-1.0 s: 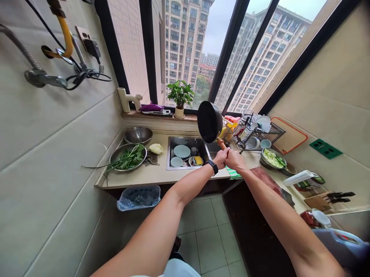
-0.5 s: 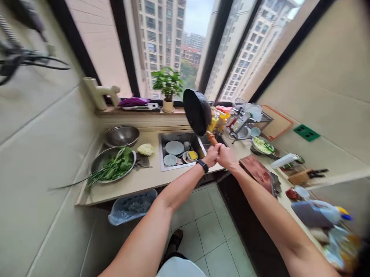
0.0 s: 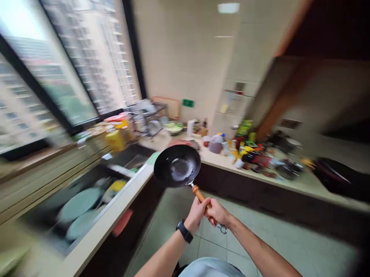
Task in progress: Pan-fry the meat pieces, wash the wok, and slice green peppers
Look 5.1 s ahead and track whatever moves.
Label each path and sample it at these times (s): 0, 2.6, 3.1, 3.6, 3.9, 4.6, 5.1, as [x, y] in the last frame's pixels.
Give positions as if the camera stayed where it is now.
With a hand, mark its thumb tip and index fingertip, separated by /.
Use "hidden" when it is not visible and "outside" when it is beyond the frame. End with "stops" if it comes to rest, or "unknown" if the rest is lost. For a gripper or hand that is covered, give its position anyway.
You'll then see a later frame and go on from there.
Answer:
left hand: [211, 197]/[206, 201] [333, 213]/[333, 213] [257, 187]/[255, 189] unknown

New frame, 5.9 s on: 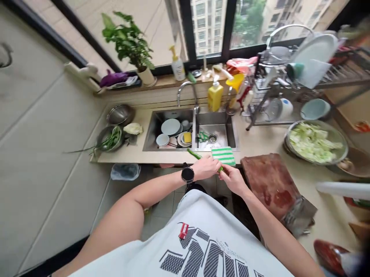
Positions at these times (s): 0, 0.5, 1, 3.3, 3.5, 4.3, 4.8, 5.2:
long green pepper: [199, 157] [131, 179] [87, 198] [176, 121] [181, 125] [199, 141] [257, 178] [261, 171]
kitchen cleaver: [298, 215] [298, 215] [298, 215] [298, 215] [298, 215] [298, 215] [301, 219] [285, 201]
left hand: [218, 172]/[217, 168] [146, 173]/[145, 173] [87, 194]/[83, 197] [174, 122]/[172, 122] unknown
right hand: [219, 171]/[217, 173] [143, 171]/[146, 173] [91, 186]/[94, 189] [189, 119]/[191, 111] [179, 117]/[182, 114] [267, 201]/[265, 197] [287, 232]/[296, 228] [284, 216]/[280, 213]

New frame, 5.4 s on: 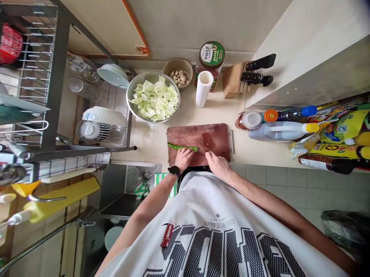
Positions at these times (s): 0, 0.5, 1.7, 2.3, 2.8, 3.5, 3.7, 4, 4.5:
kitchen cleaver: [199, 150] [188, 147] [190, 143] [185, 145] [185, 149] [184, 148] [183, 144] [187, 150] [183, 149]
right hand: [209, 159]/[207, 157] [203, 159]/[201, 158] [201, 155]/[198, 152] [201, 155]/[198, 155] [201, 157]/[198, 155] [198, 158]/[197, 158] [199, 154]/[196, 154] [205, 158]/[202, 157] [201, 157]/[198, 156]

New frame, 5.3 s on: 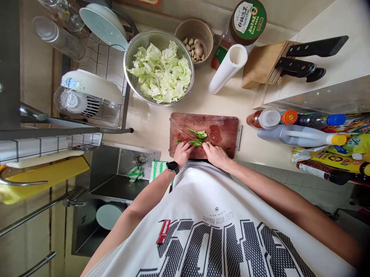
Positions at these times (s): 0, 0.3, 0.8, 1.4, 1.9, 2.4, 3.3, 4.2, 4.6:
kitchen cleaver: [190, 137] [187, 144] [188, 143] [190, 146] [189, 137] [185, 142] [188, 134] [188, 141] [183, 148]
left hand: [192, 148]/[196, 147] [191, 148]/[193, 149] [191, 147]/[193, 150] [191, 151]/[196, 148] [192, 149]/[196, 147] [192, 149]/[195, 150] [190, 149]/[194, 146] [188, 152]/[192, 150] [188, 153]/[189, 155]
right hand: [208, 150]/[204, 148] [206, 152]/[203, 151] [205, 154]/[202, 153] [209, 155]/[204, 151] [205, 150]/[202, 148] [203, 153]/[200, 151] [202, 148]/[199, 147] [203, 155]/[200, 153] [200, 159]/[197, 158]

